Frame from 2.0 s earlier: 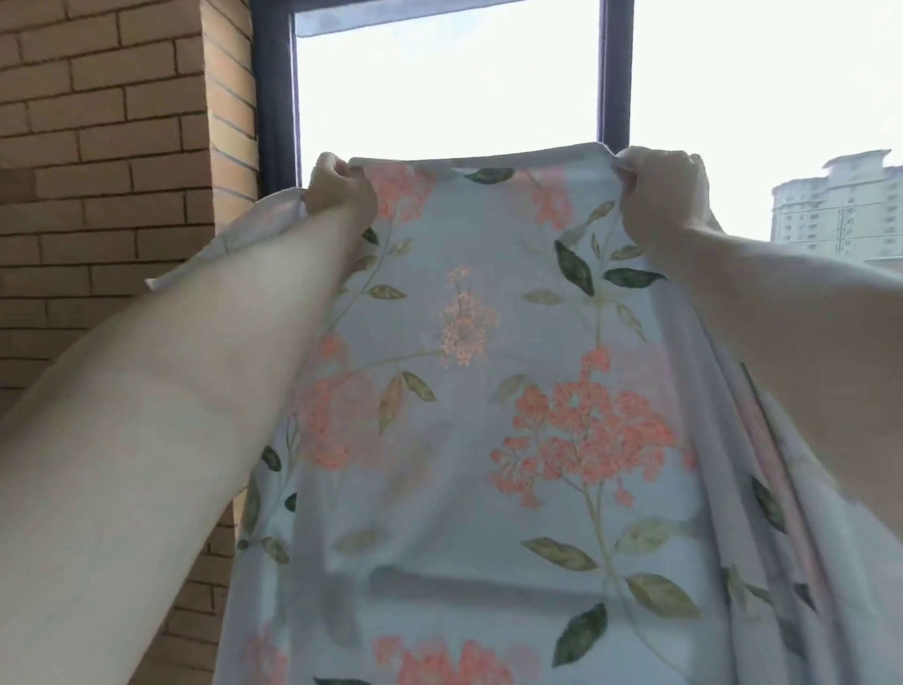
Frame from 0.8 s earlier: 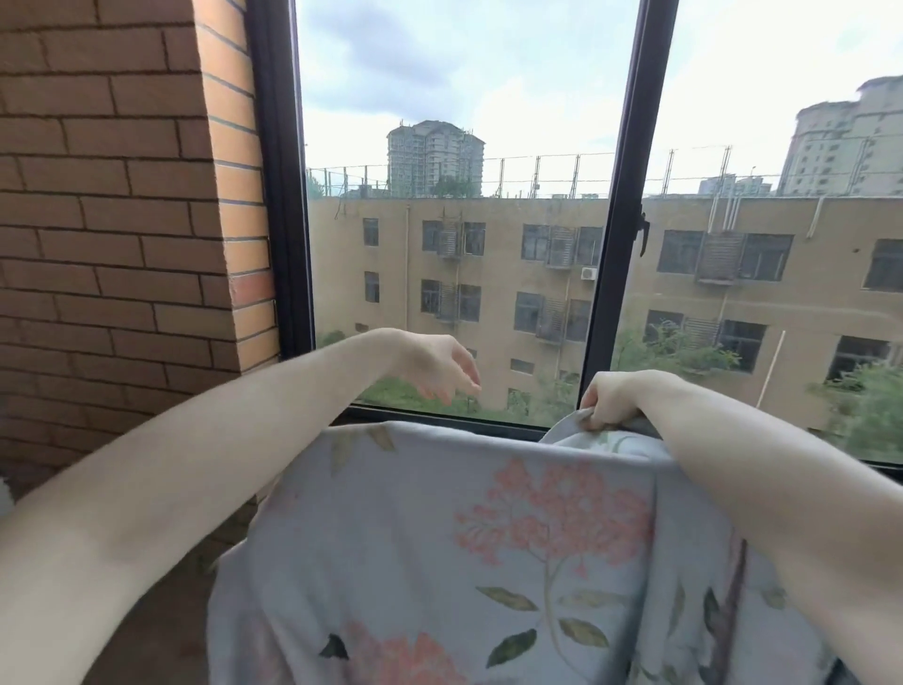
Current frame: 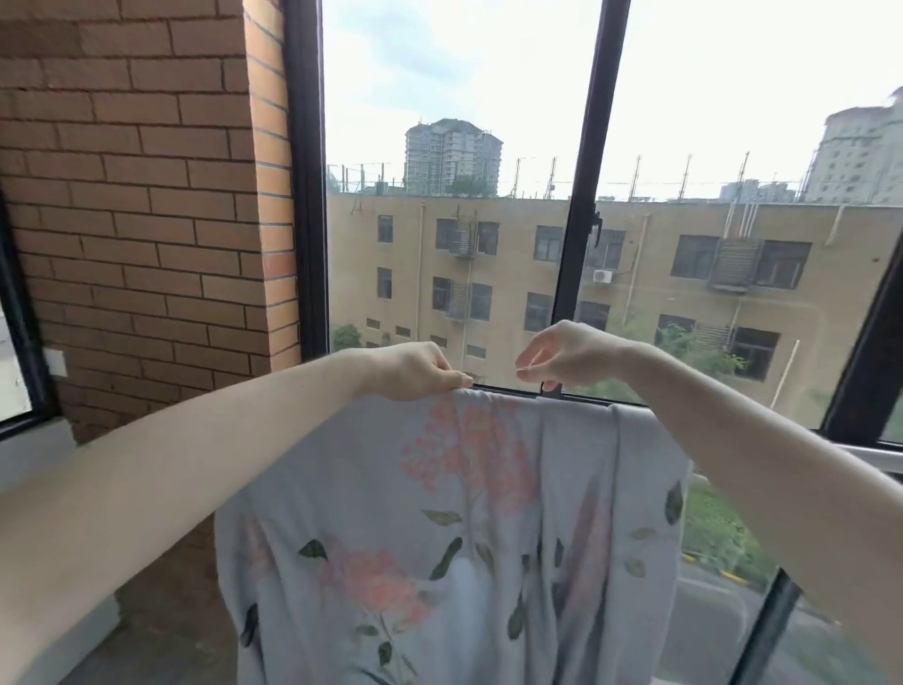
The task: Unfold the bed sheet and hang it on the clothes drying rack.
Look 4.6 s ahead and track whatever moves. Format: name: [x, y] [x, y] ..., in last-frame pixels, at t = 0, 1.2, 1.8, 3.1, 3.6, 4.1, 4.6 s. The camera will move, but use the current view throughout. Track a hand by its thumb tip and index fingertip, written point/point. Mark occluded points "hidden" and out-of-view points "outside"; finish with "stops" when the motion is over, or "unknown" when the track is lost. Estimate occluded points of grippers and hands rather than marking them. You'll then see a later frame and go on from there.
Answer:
light grey floral bed sheet: [451, 537] [516, 612] [602, 466] [524, 479] [469, 470] [566, 503] [567, 517]
left hand: [466, 376]/[426, 381] [480, 420]/[463, 424] [483, 395]/[462, 409] [463, 392]/[454, 406] [469, 243]/[467, 249] [505, 385]/[490, 403] [489, 394]/[478, 418]
right hand: [518, 375]/[518, 370] outside/[867, 379] [878, 39]/[827, 34] [566, 371]/[564, 364] [539, 376]/[543, 375] [512, 368]/[516, 375] [494, 362]/[500, 380]

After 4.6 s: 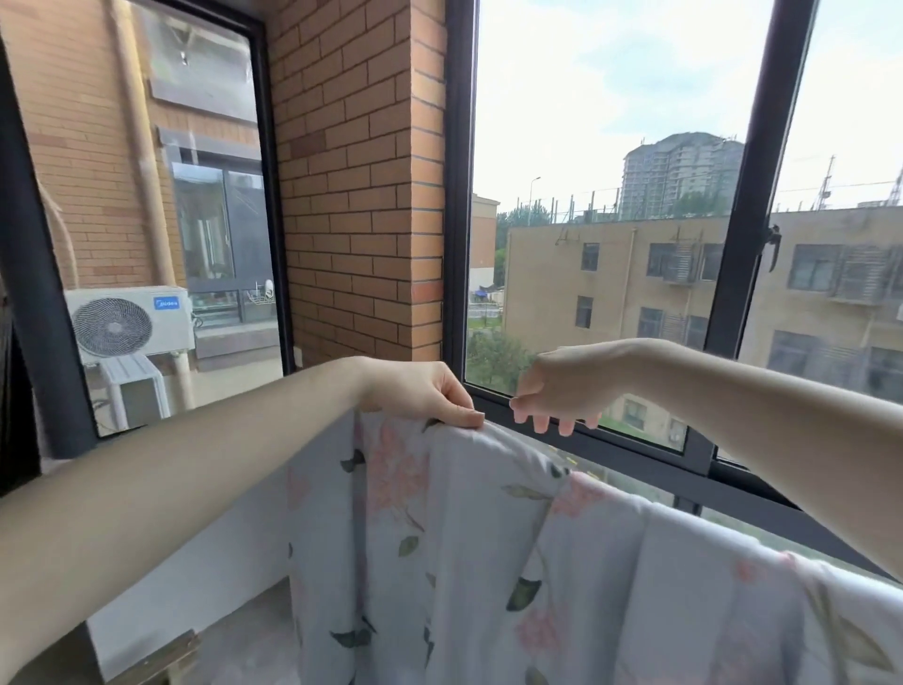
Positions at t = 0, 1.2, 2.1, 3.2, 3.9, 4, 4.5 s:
light grey floral bed sheet: [536, 579] [582, 653] outside [853, 676] outside outside outside
left hand: [483, 423]/[459, 444] [538, 431]/[518, 441] [497, 426]/[507, 446] [571, 428]/[558, 435] [559, 472]/[552, 489] [603, 465]/[610, 484] outside
right hand: [510, 393]/[525, 414] [871, 519]/outside outside outside outside outside outside

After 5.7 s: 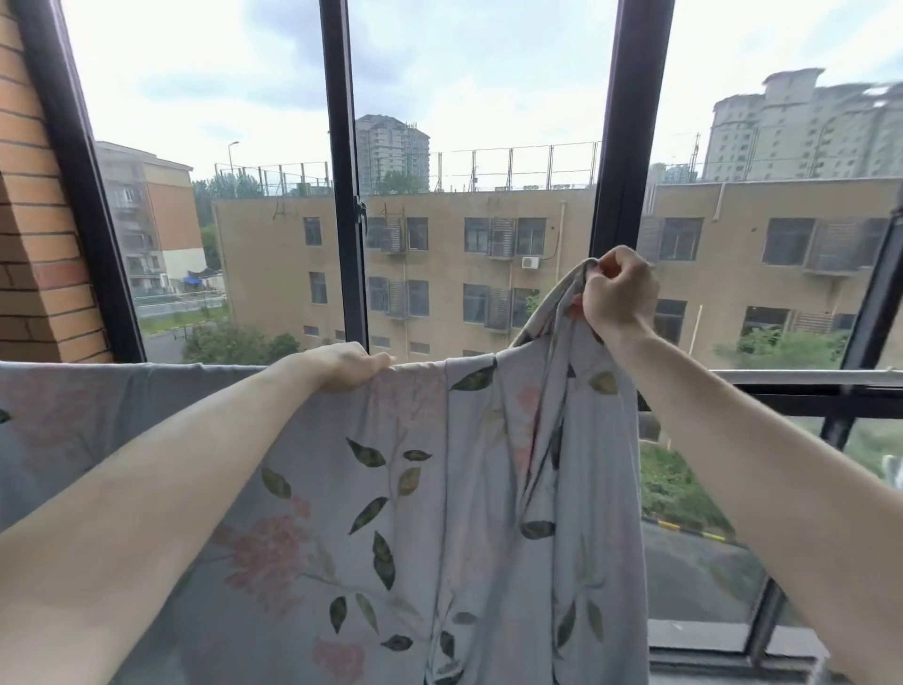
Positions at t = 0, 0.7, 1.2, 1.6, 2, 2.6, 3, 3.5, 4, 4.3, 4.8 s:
light grey floral bed sheet: [360, 523] [449, 473] [448, 491] [490, 477] [483, 488] [508, 487] [510, 492] [510, 506] [521, 503] [546, 506] [617, 498]
left hand: [395, 351]/[366, 376] [395, 363]/[386, 388] [386, 384]/[379, 397] [521, 349]/[498, 377] [559, 354]/[517, 380] [554, 353]/[515, 375] [554, 355]/[512, 386] [565, 353]/[540, 382] [562, 352]/[527, 377] [660, 368]/[640, 376] [682, 379]/[655, 390]
right hand: [599, 260]/[593, 269] [595, 232]/[586, 230] [549, 407]/[537, 389] unknown

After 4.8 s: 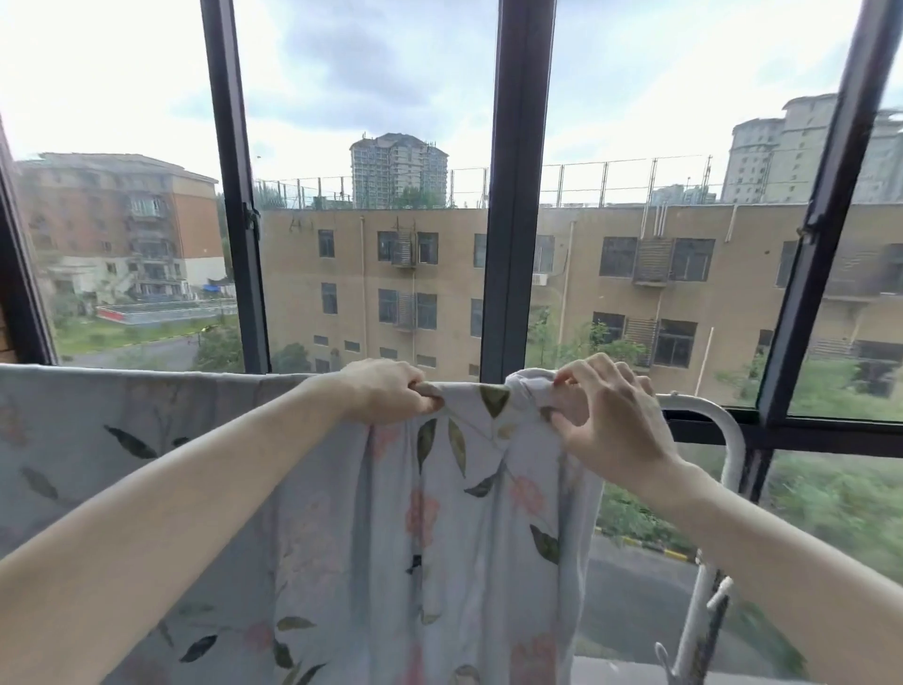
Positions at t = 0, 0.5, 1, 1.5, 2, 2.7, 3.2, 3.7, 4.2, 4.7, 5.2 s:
light grey floral bed sheet: [325, 530] [340, 550] [363, 521] [398, 472] [390, 503] [446, 511] [452, 525] [473, 530] [507, 517] [502, 509] [495, 511]
left hand: [441, 399]/[418, 411] [445, 411]/[422, 417] [459, 384]/[432, 402] [433, 370]/[420, 387] [441, 373]/[424, 394] [548, 373]/[532, 393] [536, 377]/[528, 396] [546, 376]/[526, 409] [562, 373]/[527, 414] [539, 382]/[525, 412] [544, 351]/[507, 377]
right hand: [549, 411]/[558, 390] [554, 403]/[568, 393] [614, 326]/[605, 329] [611, 247]/[611, 249] [589, 398]/[594, 402] [589, 384]/[622, 393] [711, 412]/[702, 402] [692, 411]/[722, 447] [788, 235]/[768, 247] [641, 364]/[654, 365] [615, 380]/[618, 410]

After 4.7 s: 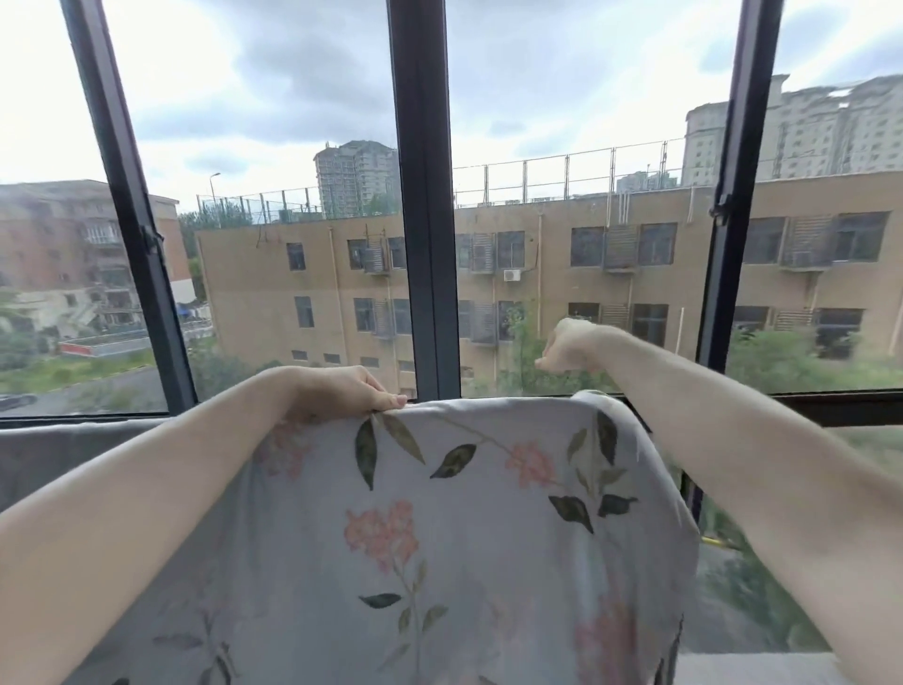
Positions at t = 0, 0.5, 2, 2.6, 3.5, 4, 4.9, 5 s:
light grey floral bed sheet: [367, 544] [353, 549] [354, 560] [351, 571] [358, 567] [361, 583] [285, 639] [283, 650]
left hand: [408, 399]/[397, 433] [410, 366]/[373, 397] [426, 401]/[375, 420] [424, 398]/[382, 428] [406, 405]/[392, 422] [394, 407]/[395, 425] [184, 452]/[188, 413] [159, 465]/[169, 416]
right hand: [531, 366]/[548, 365] [481, 391]/[492, 421] [541, 397]/[550, 426] [584, 392]/[581, 400] [515, 373]/[517, 373] [447, 389]/[476, 424] [383, 448]/[380, 404] [380, 464]/[375, 414]

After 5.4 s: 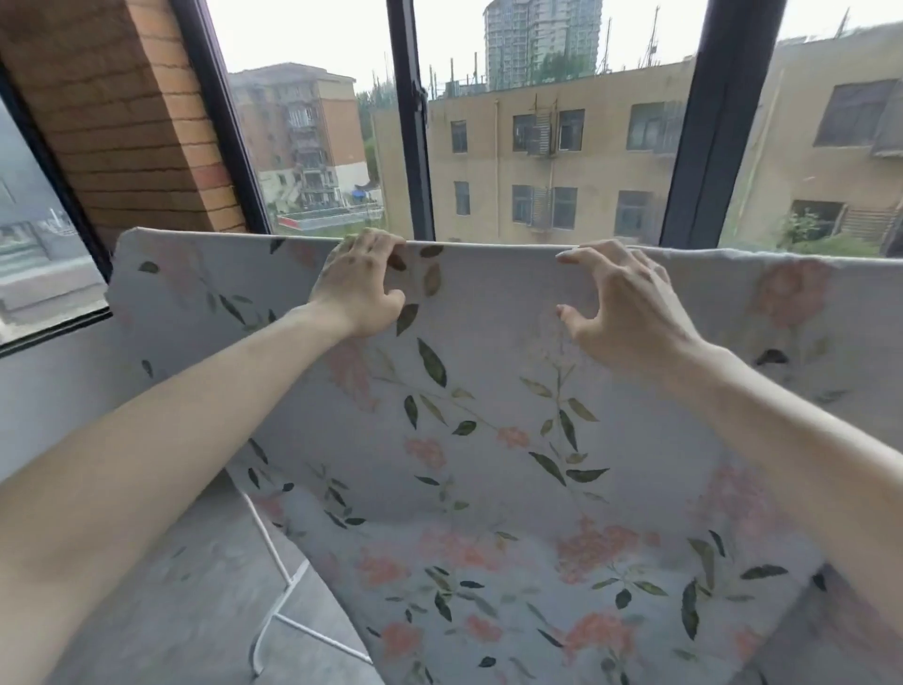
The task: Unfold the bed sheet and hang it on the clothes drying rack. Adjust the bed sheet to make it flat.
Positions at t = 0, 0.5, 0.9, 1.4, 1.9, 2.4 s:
light grey floral bed sheet: [487, 445] [487, 445] [487, 445] [487, 445] [293, 356] [316, 411]
left hand: [390, 291]/[395, 246] [84, 343]/[80, 308] [58, 333]/[52, 305] [66, 304]/[69, 282] [77, 343]/[85, 328] [105, 316]/[109, 292]
right hand: [556, 308]/[560, 257] [292, 297]/[290, 251] [196, 290]/[191, 251] [127, 298]/[136, 276] [68, 350]/[69, 340] [53, 325]/[39, 324]

